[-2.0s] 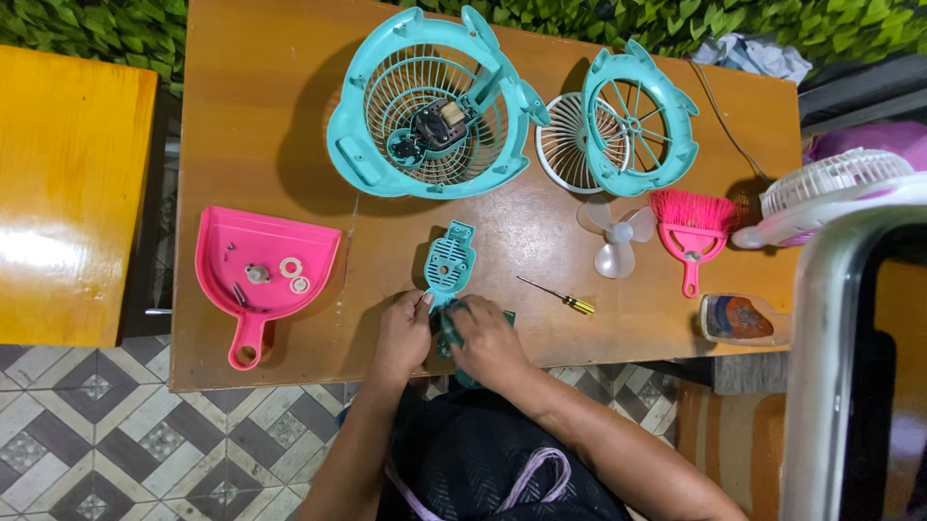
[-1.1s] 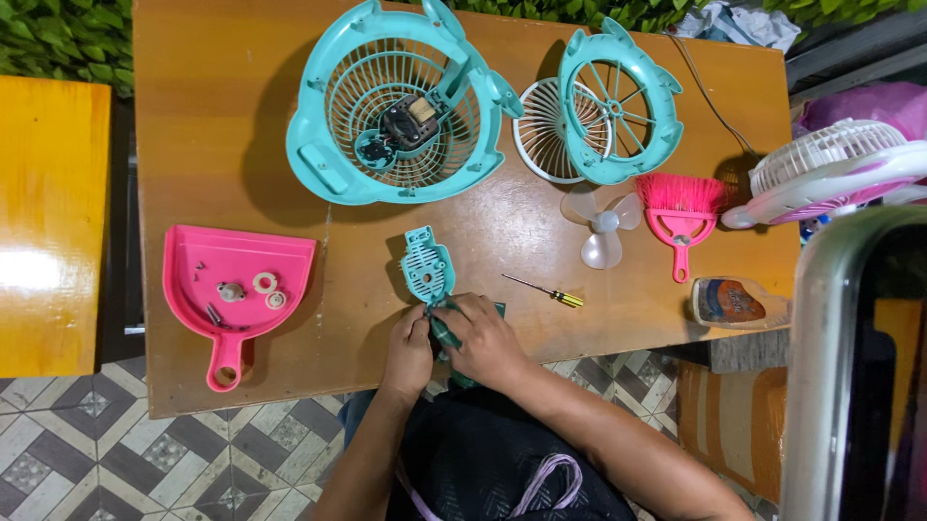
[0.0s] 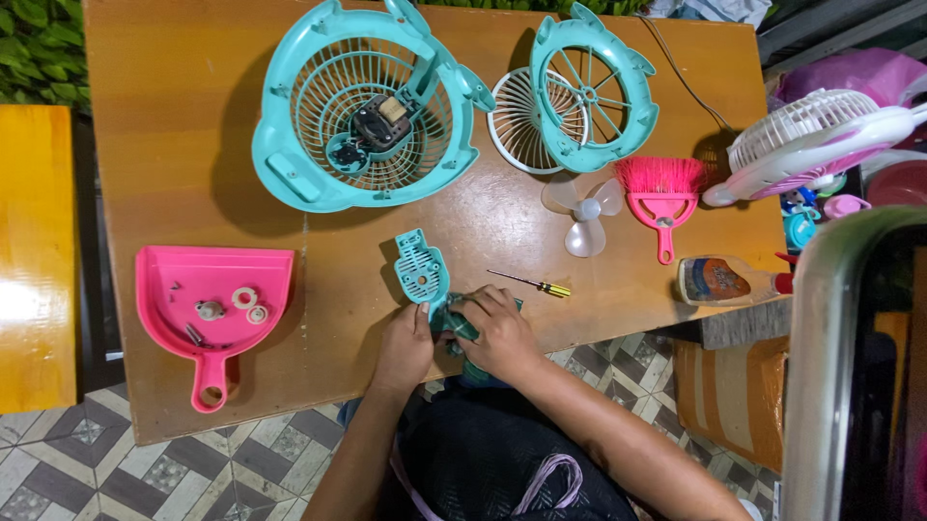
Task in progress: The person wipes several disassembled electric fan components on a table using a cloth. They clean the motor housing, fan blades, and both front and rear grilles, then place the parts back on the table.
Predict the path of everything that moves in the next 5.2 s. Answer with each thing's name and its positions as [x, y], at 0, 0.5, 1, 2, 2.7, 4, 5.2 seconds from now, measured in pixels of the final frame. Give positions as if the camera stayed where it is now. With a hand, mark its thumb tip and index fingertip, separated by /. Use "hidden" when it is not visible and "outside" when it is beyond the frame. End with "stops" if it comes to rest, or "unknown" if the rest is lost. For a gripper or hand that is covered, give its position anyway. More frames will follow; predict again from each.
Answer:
small teal slotted motor cover: [420, 274] [424, 275] [423, 274] [426, 274] [423, 273] [424, 282] [443, 292]
dark green checked cloth: [462, 329] [454, 333] [446, 339] [461, 334] [451, 323] [537, 309] [477, 300]
left hand: [424, 303]/[432, 310] [424, 310]/[429, 309] [421, 305]/[436, 319] [427, 299]/[430, 309] [421, 306]/[423, 291] [420, 296]/[393, 313] [453, 321]/[418, 278]
right hand: [457, 335]/[451, 308] [442, 336]/[436, 314] [446, 348]/[430, 322] [458, 341]/[455, 312] [447, 341]/[434, 305] [537, 291]/[544, 280] [477, 292]/[474, 269]

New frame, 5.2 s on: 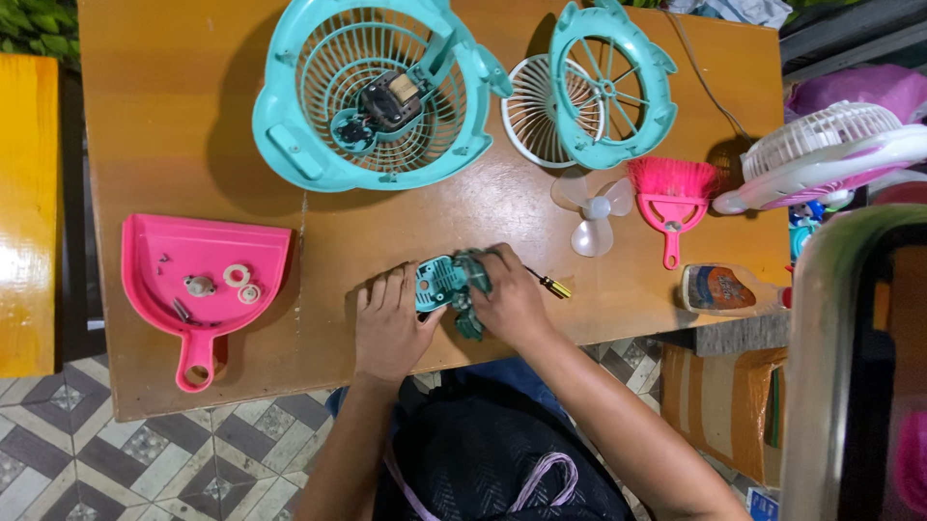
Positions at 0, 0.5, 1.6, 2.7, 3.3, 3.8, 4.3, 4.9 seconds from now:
small teal slotted motor cover: [436, 281] [440, 288] [433, 285] [438, 284] [442, 280] [434, 283] [428, 293] [419, 302]
dark green checked cloth: [471, 289] [480, 308] [451, 294] [444, 300] [461, 297] [448, 297] [519, 285] [467, 310]
left hand: [445, 311]/[411, 265] [451, 313]/[414, 269] [431, 324]/[413, 274] [424, 325]/[414, 277] [428, 329]/[419, 277] [429, 321]/[410, 282] [431, 312]/[399, 293] [411, 300]/[370, 269]
right hand: [471, 282]/[469, 258] [480, 287]/[484, 275] [448, 319]/[443, 292] [460, 329]/[432, 293] [448, 314]/[433, 289] [450, 303]/[440, 286] [525, 274]/[533, 258] [468, 302]/[464, 278]

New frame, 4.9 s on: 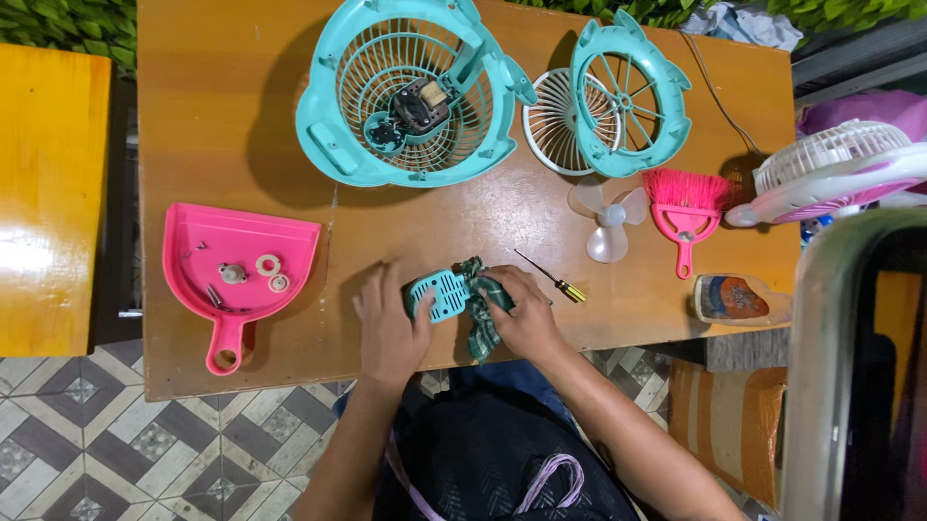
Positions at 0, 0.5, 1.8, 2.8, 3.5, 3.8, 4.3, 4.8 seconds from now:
small teal slotted motor cover: [439, 295] [443, 297] [449, 285] [447, 284] [449, 283] [450, 282] [449, 279] [446, 287]
dark green checked cloth: [485, 305] [489, 313] [472, 305] [458, 289] [474, 310] [467, 322] [469, 311] [469, 296]
left hand: [431, 293]/[393, 261] [448, 325]/[419, 276] [430, 343]/[415, 293] [442, 326]/[416, 296] [443, 324]/[414, 295] [441, 323]/[415, 295] [434, 338]/[414, 293] [441, 331]/[415, 295]
right hand: [486, 298]/[483, 274] [495, 314]/[479, 289] [474, 316]/[444, 292] [471, 308]/[435, 285] [476, 318]/[459, 296] [471, 327]/[455, 303] [473, 312]/[458, 291] [464, 293]/[452, 273]

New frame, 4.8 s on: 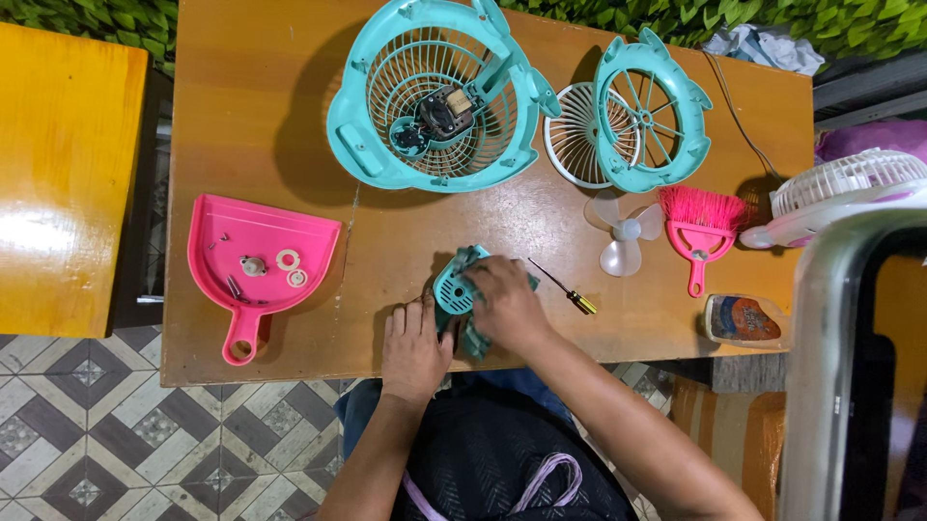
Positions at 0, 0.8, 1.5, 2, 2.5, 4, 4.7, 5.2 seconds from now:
small teal slotted motor cover: [456, 287] [455, 274] [455, 270] [464, 283] [463, 307] [456, 293] [457, 293] [467, 291]
dark green checked cloth: [479, 297] [530, 283] [508, 317] [506, 321] [520, 310] [459, 315] [461, 315] [475, 310]
left hand: [449, 329]/[426, 293] [455, 309]/[430, 300] [427, 297]/[440, 252] [463, 324]/[463, 262] [466, 335]/[436, 289] [428, 336]/[428, 283] stops
right hand: [475, 293]/[464, 273] [541, 272]/[543, 262] [521, 315]/[522, 301] [515, 325]/[518, 305] [534, 304]/[535, 288] [473, 335]/[452, 309] [480, 333]/[454, 301] [463, 340]/[441, 313]

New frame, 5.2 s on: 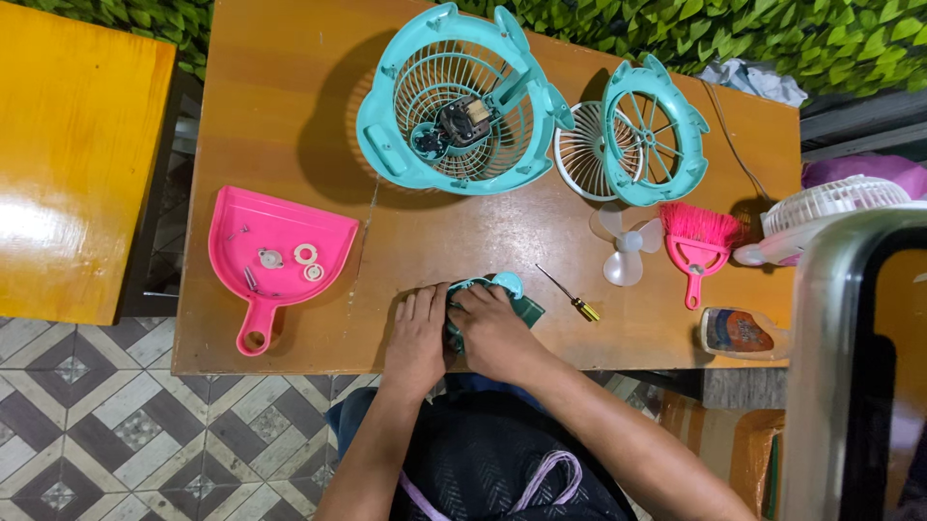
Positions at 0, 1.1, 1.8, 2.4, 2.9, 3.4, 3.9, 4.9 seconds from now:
small teal slotted motor cover: [478, 294] [421, 266] [413, 257] stops
dark green checked cloth: [485, 313] [663, 335] [631, 319] [631, 319] [536, 325] [520, 280] [514, 282] [522, 253]
translucent three-blade fan propeller: [629, 242] [629, 242] [636, 247] [504, 280] [509, 269] [495, 263] stops
left hand: [437, 338]/[443, 284] [405, 269]/[392, 271] [467, 350]/[437, 320] [505, 316]/[485, 280] [526, 307]/[497, 261] [508, 301]/[503, 263] [506, 300]/[495, 263] [510, 299]/[493, 261]
right hand: [473, 341]/[453, 313] [684, 320]/[683, 311] [637, 276]/[641, 273] [536, 286]/[544, 276] [548, 348]/[557, 304] [525, 291]/[523, 267] [527, 279]/[532, 262] [526, 261]/[533, 246]

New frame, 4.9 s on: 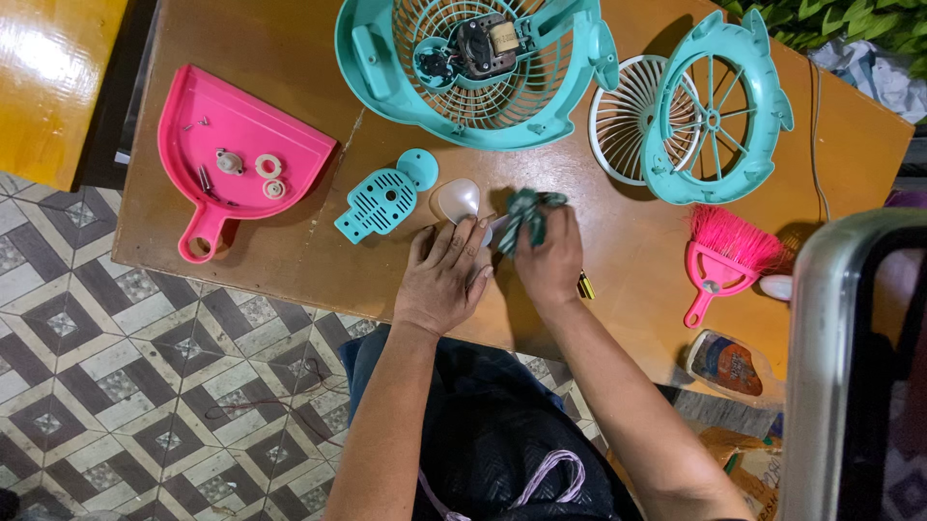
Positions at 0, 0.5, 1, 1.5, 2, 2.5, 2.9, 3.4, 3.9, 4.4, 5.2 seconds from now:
dark green checked cloth: [524, 219] [508, 215] [501, 210] [506, 198] [522, 194] [556, 253] [533, 224] [512, 216] [529, 244] [546, 220] [517, 210]
translucent three-blade fan propeller: [475, 224] [471, 218] [473, 224] [469, 222] [471, 222] [508, 226] [494, 229] [485, 229] stops
left hand: [487, 269]/[481, 222] [487, 265]/[479, 215] [490, 265]/[463, 209] [487, 261]/[460, 207] [489, 260]/[461, 206] [493, 279]/[486, 209] [484, 275]/[480, 239] [485, 276]/[479, 238] [482, 277]/[480, 238] [481, 278]/[479, 238] [487, 279]/[466, 237]
right hand: [519, 230]/[531, 216] [511, 230]/[521, 205] [514, 224]/[520, 202] [509, 218]/[518, 196] [515, 214]/[520, 193] [561, 266]/[578, 248] [537, 240]/[548, 215] [514, 230]/[522, 208] [530, 268]/[526, 240] [541, 241]/[546, 211] [514, 231]/[518, 206]

